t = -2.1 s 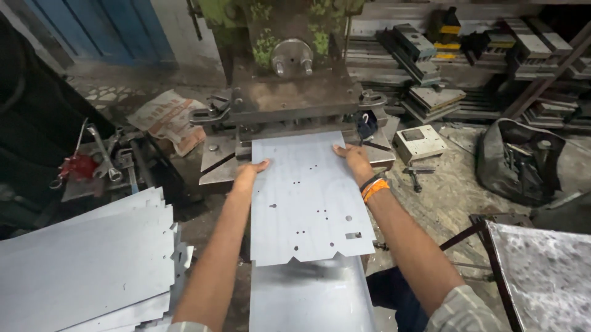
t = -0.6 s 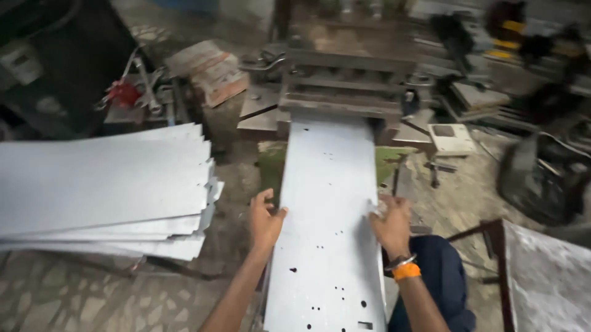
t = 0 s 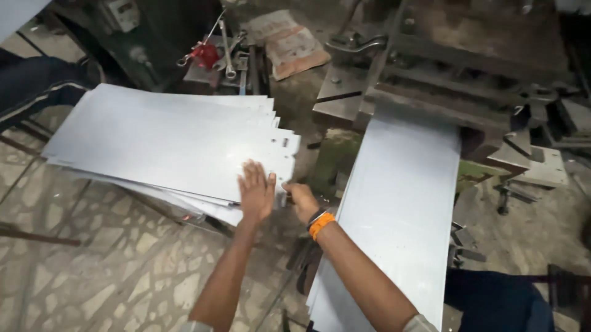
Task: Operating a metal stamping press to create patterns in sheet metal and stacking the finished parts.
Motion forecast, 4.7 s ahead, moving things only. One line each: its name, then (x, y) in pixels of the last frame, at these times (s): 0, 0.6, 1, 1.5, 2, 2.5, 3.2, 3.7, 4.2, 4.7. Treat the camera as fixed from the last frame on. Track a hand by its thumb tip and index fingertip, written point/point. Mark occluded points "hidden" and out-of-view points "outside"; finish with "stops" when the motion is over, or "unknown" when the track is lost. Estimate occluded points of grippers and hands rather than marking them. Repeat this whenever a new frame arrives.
grey punched metal sheet: (171, 146) (254, 197) (356, 230) (436, 230) (429, 172) (430, 162) (435, 163) stops
left hand: (273, 175)/(258, 166) (223, 212)/(216, 205) (315, 232)/(309, 219) (396, 206)/(389, 194) (409, 143)/(400, 130) (409, 123)/(400, 115) stops
right hand: (283, 185)/(289, 185) (404, 231)/(373, 246) (421, 246)/(420, 223) (505, 235)/(501, 223) (492, 164)/(490, 158) (494, 140)/(492, 139) (497, 146)/(498, 146) stops

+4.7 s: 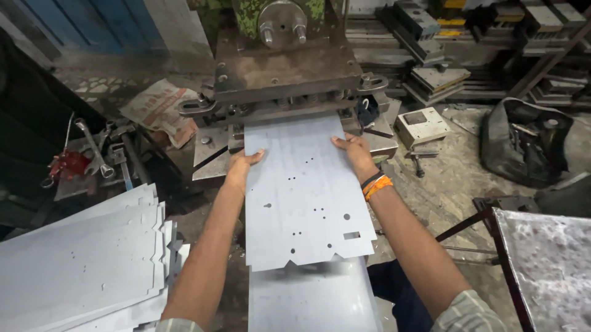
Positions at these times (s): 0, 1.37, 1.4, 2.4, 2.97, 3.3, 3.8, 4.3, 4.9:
grey punched metal sheet: (301, 175) (303, 175) (302, 174) (300, 175) (310, 264) (310, 258) (292, 241) stops
grey punched metal sheet: (72, 263) (72, 263) (72, 263) (72, 263) (72, 263) (72, 263) (72, 263) (45, 272) (116, 289)
left hand: (263, 154)/(257, 148) (265, 154)/(258, 148) (265, 153)/(259, 148) (265, 154)/(256, 148) (272, 303)/(265, 275) (272, 275)/(262, 255) (178, 238)/(162, 232) (158, 237)/(129, 236) outside
right hand: (335, 140)/(338, 139) (330, 139)/(335, 139) (331, 139)/(335, 138) (332, 140)/(335, 135) (363, 283)/(364, 248) (350, 253)/(355, 228) (276, 238)/(269, 226) (194, 246)/(203, 240) (234, 258)/(200, 301)

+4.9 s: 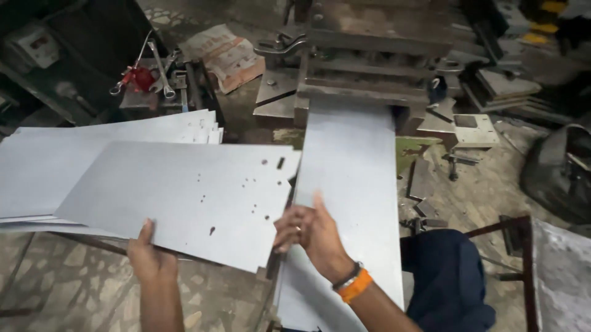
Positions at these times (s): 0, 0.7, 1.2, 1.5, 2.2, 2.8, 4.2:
grey punched metal sheet: (185, 198) (359, 217) (399, 198) (384, 179) (371, 134) (374, 137) (377, 137)
left hand: (144, 225)/(149, 226) (310, 237)/(311, 220) (351, 190)/(347, 181) (332, 170)/(333, 164) (332, 111)/(327, 106) (336, 116)/(330, 110) (337, 115)/(331, 108)
right hand: (321, 194)/(282, 224) (417, 223)/(415, 228) (449, 205)/(445, 192) (434, 181)/(433, 170) (413, 110)/(414, 105) (417, 112)/(419, 109) (419, 110)/(421, 107)

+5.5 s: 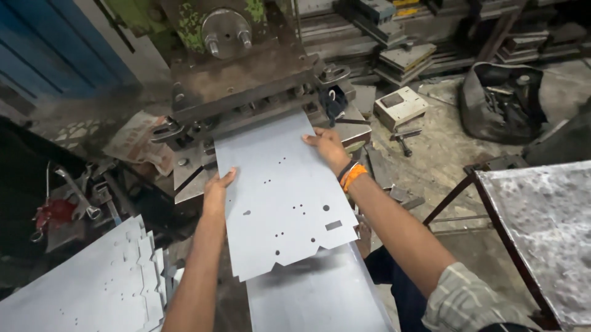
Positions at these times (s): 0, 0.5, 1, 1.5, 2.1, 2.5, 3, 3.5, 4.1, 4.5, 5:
grey punched metal sheet: (279, 180) (277, 178) (277, 178) (278, 180) (298, 254) (306, 272) (311, 286) (306, 282) (303, 259) (303, 262) (288, 242)
left hand: (236, 172)/(230, 168) (236, 172)/(228, 168) (236, 172)/(228, 167) (235, 175)/(228, 170) (243, 292)/(247, 277) (268, 302)/(265, 290) (274, 330)/(270, 311) (268, 327)/(262, 303) (266, 294)/(264, 287) (267, 299)/(258, 286) (249, 258)/(213, 246)
right hand: (304, 138)/(304, 131) (302, 139)/(303, 134) (299, 137)/(302, 132) (308, 141)/(311, 135) (344, 244)/(340, 229) (351, 269)/(349, 249) (359, 279)/(353, 258) (356, 277)/(353, 258) (346, 252)/(348, 241) (347, 257)/(346, 239) (331, 222)/(346, 201)

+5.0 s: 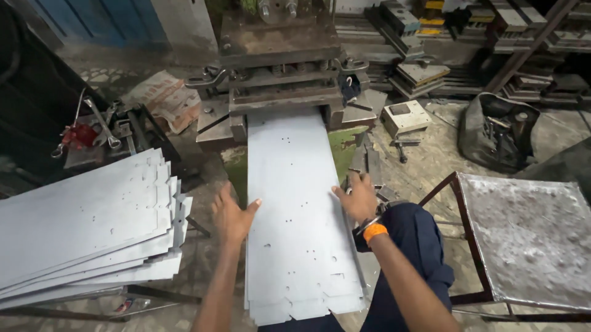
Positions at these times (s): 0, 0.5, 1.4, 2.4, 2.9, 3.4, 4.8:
grey punched metal sheet: (69, 219) (69, 219) (69, 240) (141, 267) (299, 208) (303, 189) (298, 149)
left hand: (259, 201)/(229, 185) (266, 222)/(244, 203) (180, 210)/(152, 205) (99, 313)/(100, 309) (262, 224)/(261, 207) (260, 197)/(263, 188) (266, 130)/(260, 128)
right hand: (334, 190)/(349, 176) (325, 199)/(333, 196) (193, 215)/(202, 222) (286, 226)/(265, 241) (346, 211)/(340, 197) (352, 195)/(346, 185) (329, 115)/(329, 108)

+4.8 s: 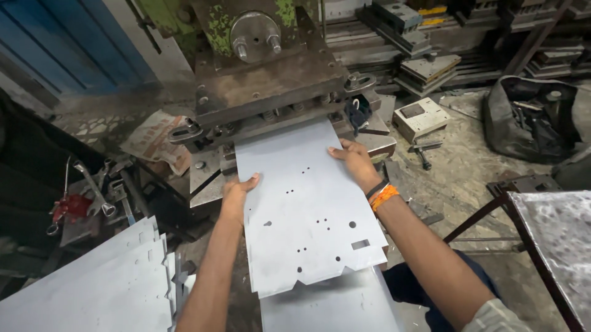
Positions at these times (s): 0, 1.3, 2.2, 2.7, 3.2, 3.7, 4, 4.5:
grey punched metal sheet: (300, 189) (297, 188) (309, 294) (306, 285) (272, 275) stops
grey punched metal sheet: (88, 290) (88, 290) (88, 290) (88, 290) outside outside outside (284, 279)
left hand: (259, 178)/(253, 174) (261, 172)/(253, 171) outside/(264, 322) (267, 308)/(263, 292) (111, 292)/(80, 294) outside outside outside/(234, 316)
right hand: (329, 153)/(328, 143) (327, 147)/(330, 142) (376, 325)/(377, 284) (354, 276)/(357, 253) (196, 297)/(195, 287) outside (254, 308)/outside (332, 288)/(324, 265)

